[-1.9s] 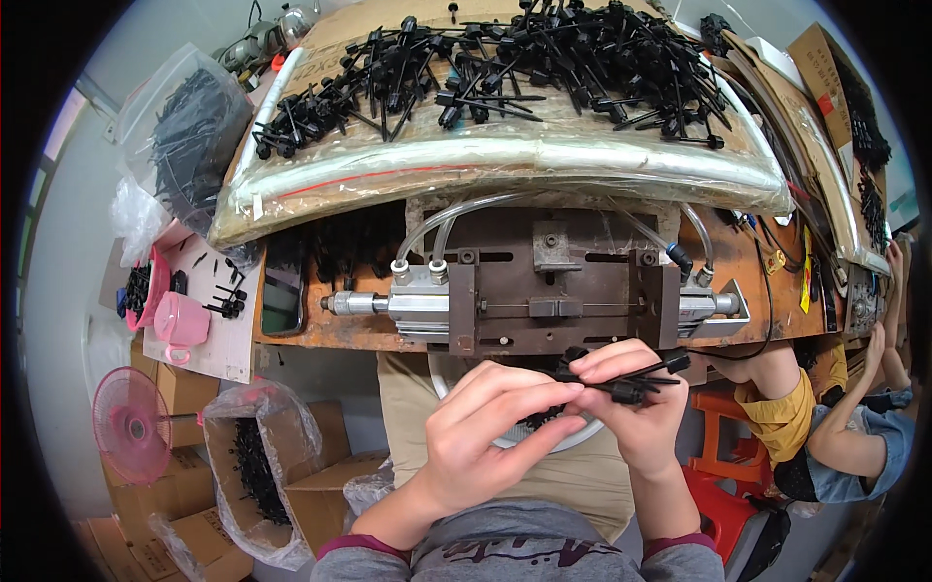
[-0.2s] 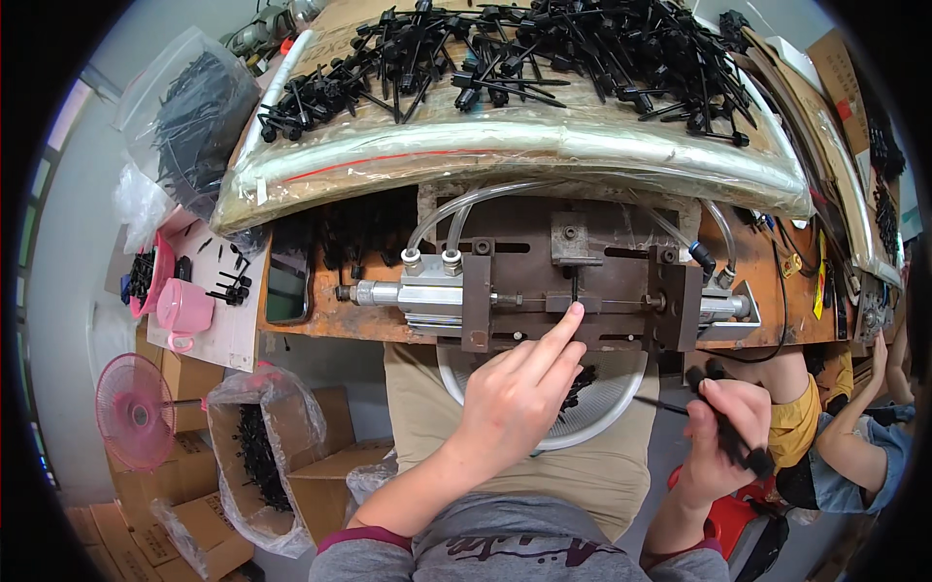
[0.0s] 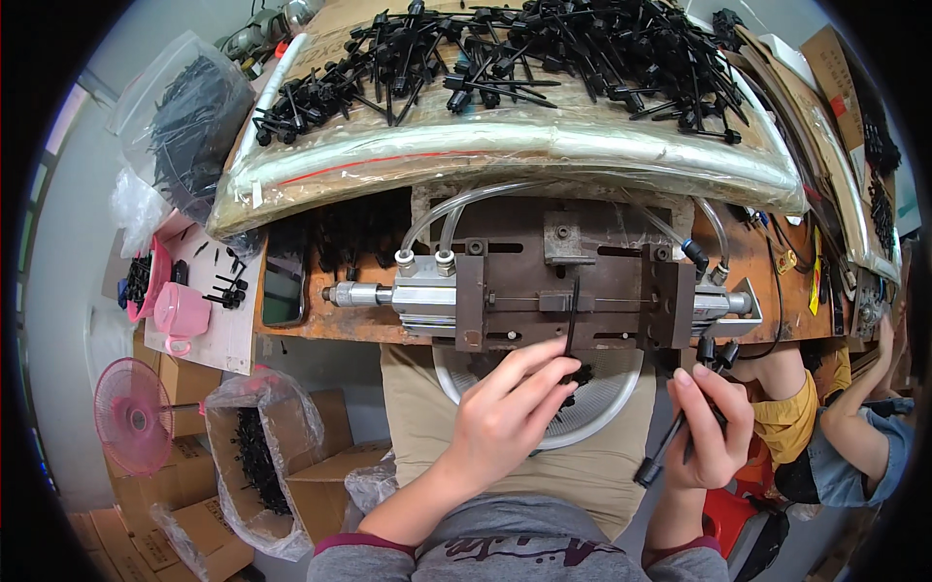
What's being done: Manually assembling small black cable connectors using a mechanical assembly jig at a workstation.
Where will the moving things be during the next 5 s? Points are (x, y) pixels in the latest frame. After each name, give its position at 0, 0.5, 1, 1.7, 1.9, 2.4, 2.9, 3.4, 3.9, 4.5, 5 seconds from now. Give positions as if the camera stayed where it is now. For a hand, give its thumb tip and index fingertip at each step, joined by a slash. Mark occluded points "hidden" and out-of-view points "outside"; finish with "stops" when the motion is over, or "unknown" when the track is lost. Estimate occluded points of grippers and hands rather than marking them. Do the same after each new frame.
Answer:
bunch of black connectors: (696, 400) (635, 388) (679, 381) (655, 395) (640, 413) (651, 410) (657, 409) (641, 413) hidden hidden hidden
black connector stem: (572, 320) (524, 449) (565, 427) (565, 415) (540, 460) (571, 420) (581, 405) (540, 488) (556, 430) (572, 399) (559, 427)
black connector with cap: hidden hidden hidden hidden hidden (569, 299) (569, 292) (572, 319) hidden hidden hidden
black connector with cap: hidden hidden hidden hidden hidden hidden hidden hidden (675, 396) (686, 373) (649, 374)
left hand: (562, 390)/(571, 367) (575, 475)/(592, 416) (557, 381)/(565, 359) (583, 396)/(591, 356) (596, 449)/(618, 402) (563, 378)/(562, 359) (568, 369)/(567, 351) (598, 454)/(616, 430) (559, 388)/(564, 366) (564, 372)/(564, 352) (565, 402)/(564, 379)
right hand: (673, 401)/(681, 375) (620, 385)/(622, 365) (661, 376)/(680, 361) (674, 393)/(674, 384) (657, 404)/(653, 392) (659, 401)/(676, 372) (664, 402)/(683, 360) (643, 408)/(648, 358) (695, 394)/(701, 369) (683, 415)/(704, 366) (613, 424)/(638, 397)

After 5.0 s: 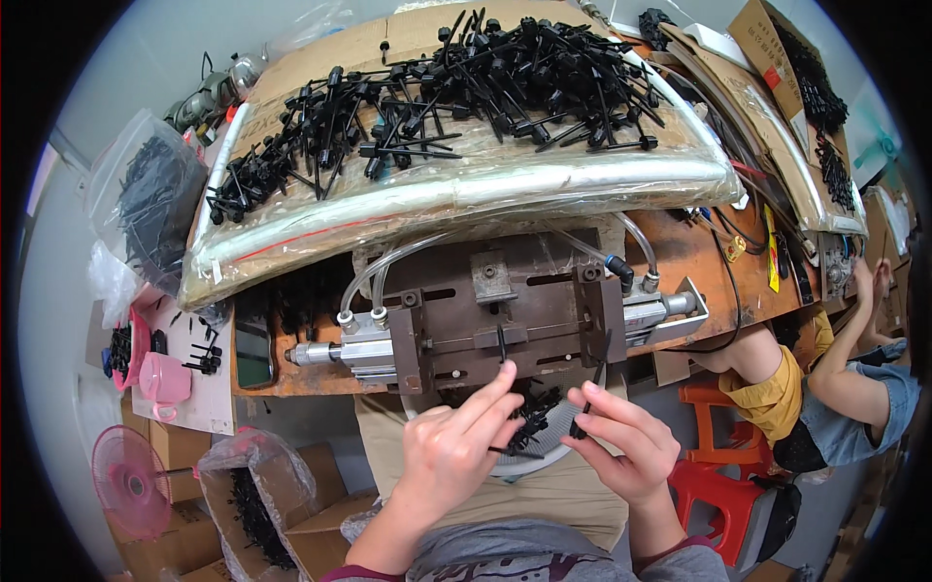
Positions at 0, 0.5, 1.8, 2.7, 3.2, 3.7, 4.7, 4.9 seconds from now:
black connector stem: (514, 453) (444, 452) (506, 437) (590, 445) (578, 439) (614, 413) hidden hidden
black connector with cap: (591, 390) (502, 333) hidden hidden hidden hidden hidden hidden
small black connector cap: hidden (443, 472) (494, 489) (569, 492) (551, 488) hidden hidden hidden
left hand: (517, 429)/(511, 407) (506, 480)/(491, 431) (501, 461)/(535, 463) (569, 462)/(585, 486) (554, 464)/(577, 485) (600, 449)/(601, 452) (101, 295)/(97, 283) (182, 357)/(176, 350)
right hand: (565, 442)/(580, 414) (518, 413)/(517, 392) (529, 431)/(520, 407) (612, 397)/(595, 397) (594, 394)/(588, 396) (648, 353)/(627, 371) (625, 403)/(616, 378) (606, 418)/(599, 393)

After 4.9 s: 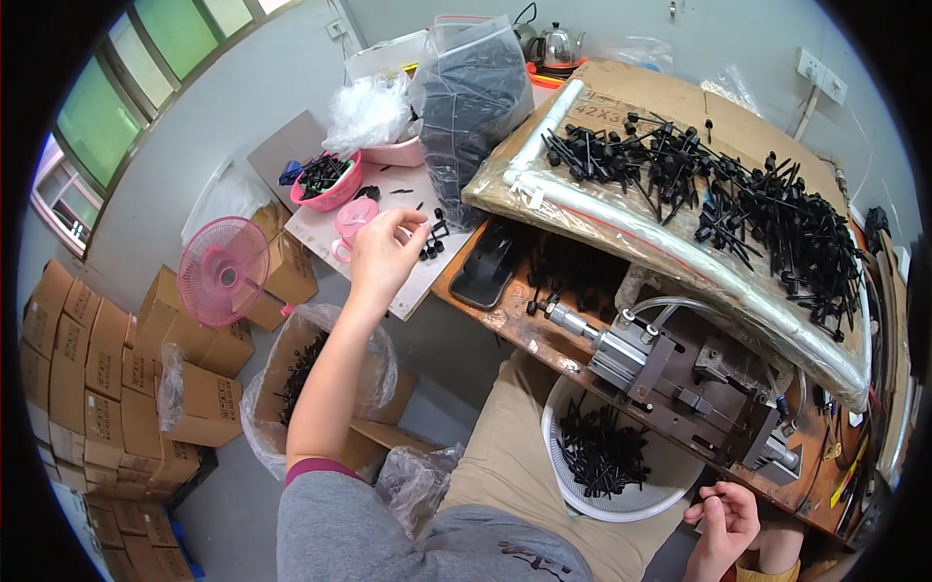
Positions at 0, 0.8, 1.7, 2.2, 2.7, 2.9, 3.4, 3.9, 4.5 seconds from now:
black connector stem: hidden (683, 516) (685, 488) (681, 483) (679, 486) (679, 488) (680, 484) (681, 467) (681, 466)
small black connector cap: hidden (405, 249) (654, 514) (639, 511) (637, 512) (636, 513) (636, 510) (635, 502) (643, 504)
left hand: (419, 227)/(415, 217) (395, 239)/(388, 235) (645, 526)/(675, 504) (627, 522)/(651, 505) (625, 521)/(650, 505) (627, 523)/(651, 505) (625, 520)/(646, 503) (625, 510)/(650, 492) (632, 509)/(659, 493)
right hand: (712, 500)/(719, 481) (700, 509)/(705, 494) (721, 460)/(712, 453) (717, 457)/(701, 455) (709, 464)/(697, 462) (710, 466)/(697, 466) (706, 463)/(694, 459) (678, 470)/(670, 465) (682, 468)/(669, 461)

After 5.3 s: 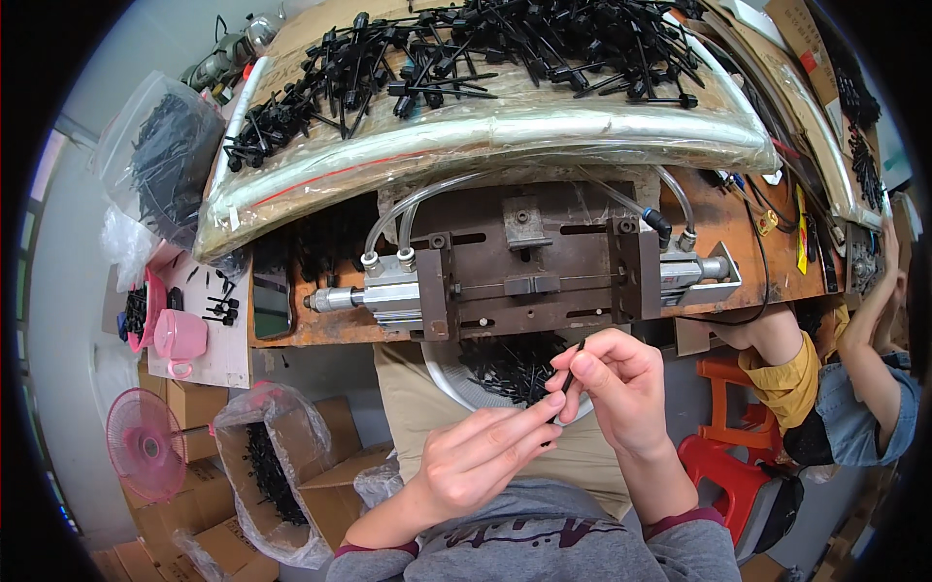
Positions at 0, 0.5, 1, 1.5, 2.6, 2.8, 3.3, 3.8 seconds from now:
black connector stem: (569, 375) (533, 291) (528, 273) (541, 270) hidden hidden hidden hidden
bunch of black connectors: hidden hidden hidden hidden (417, 102) (420, 99) outside (592, 0)
left hand: (544, 446)/(549, 426) (535, 376)/(537, 350) (533, 352)/(532, 330) (541, 348)/(542, 328) (550, 447)/(569, 404) (547, 445)/(568, 405) (550, 444)/(566, 410) (527, 399)/(521, 357)
right hand: (577, 360)/(560, 360) (568, 374)/(563, 365) (639, 488)/(622, 461) (721, 311)/(703, 296) (426, 84)/(410, 81) (433, 82)/(410, 79) outside/(463, 4) outside

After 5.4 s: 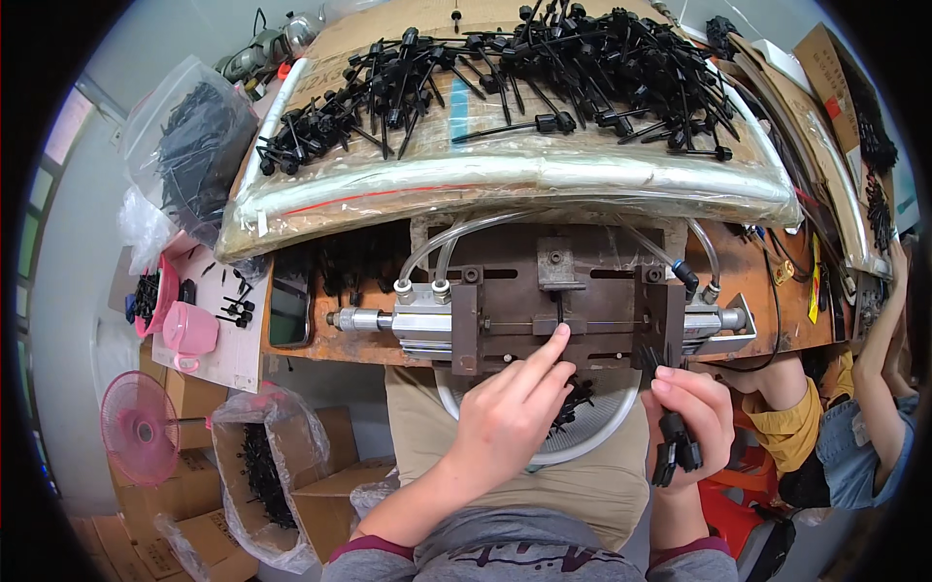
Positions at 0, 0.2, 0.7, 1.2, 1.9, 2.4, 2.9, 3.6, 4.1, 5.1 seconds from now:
bunch of black connectors: (670, 429) (641, 433) (601, 432) (644, 433) (637, 436) (654, 435) (646, 438) (606, 427) hidden hidden
black connector with cap: (561, 313) (561, 376) (517, 454) (564, 440) (555, 449) (548, 456) (570, 426) (552, 501) (569, 433) (550, 517)
black connector with cap: hidden hidden hidden hidden hidden hidden hidden hidden (662, 452) (602, 474)
left hand: (560, 392)/(564, 373) (555, 428)/(544, 367) (576, 469)/(575, 428) (550, 397)/(559, 373) (581, 434)/(585, 398) (562, 418)/(559, 390) (562, 392)/(558, 372) (588, 453)/(600, 422) (545, 396)/(555, 373) (598, 502)/(608, 473)
right hand: (638, 400)/(656, 383) (627, 416)/(630, 391) (593, 430)/(588, 405) (609, 415)/(642, 408) (621, 419)/(632, 405) (627, 401)/(649, 394) (624, 408)/(649, 406) (609, 422)/(615, 397) (637, 400)/(645, 392) (587, 442)/(603, 404)

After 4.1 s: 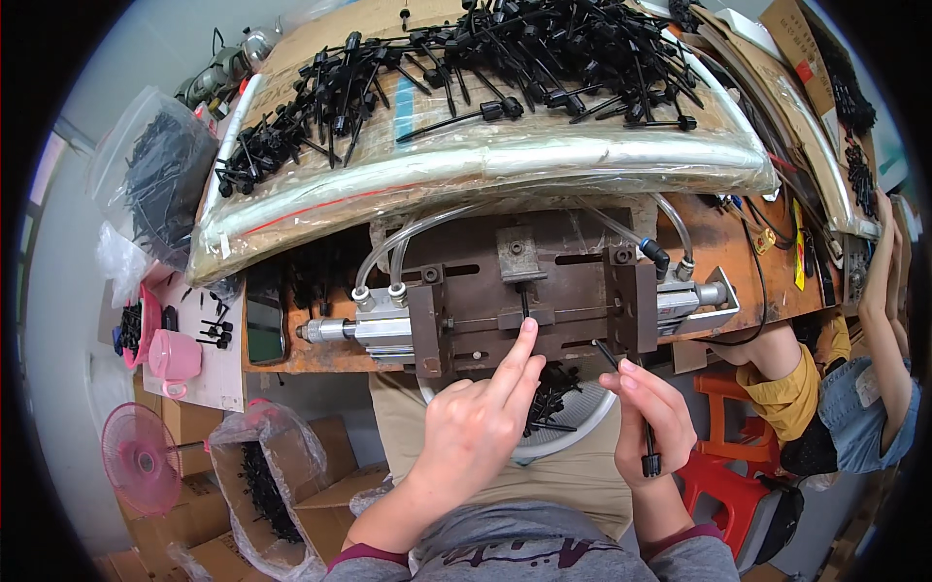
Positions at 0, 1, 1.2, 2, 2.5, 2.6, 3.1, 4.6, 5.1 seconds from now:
black connector with cap: (550, 426) (535, 515) hidden hidden hidden hidden hidden (543, 420) (545, 418)
black connector with cap: (526, 306) hidden hidden (535, 366) (529, 362) (525, 361) (525, 361) (523, 307) (525, 303)
black connector with cap: (648, 441) (586, 467) (582, 473) (640, 385) (634, 385) (627, 383) (620, 379) (603, 408) (601, 397)
left hand: (522, 390)/(529, 366) (585, 495)/(591, 466) (586, 488)/(594, 467) (529, 427)/(538, 410) (522, 420)/(532, 403) (519, 420)/(528, 402) (523, 423)/(528, 405) (531, 386)/(530, 364) (532, 382)/(530, 361)
right hand: (618, 387)/(623, 380) (568, 435)/(579, 395) (571, 434)/(587, 397) (608, 454)/(644, 390) (591, 443)/(630, 411) (582, 441)/(619, 418) (571, 437)/(604, 418) (560, 438)/(586, 426) (565, 436)/(586, 420)

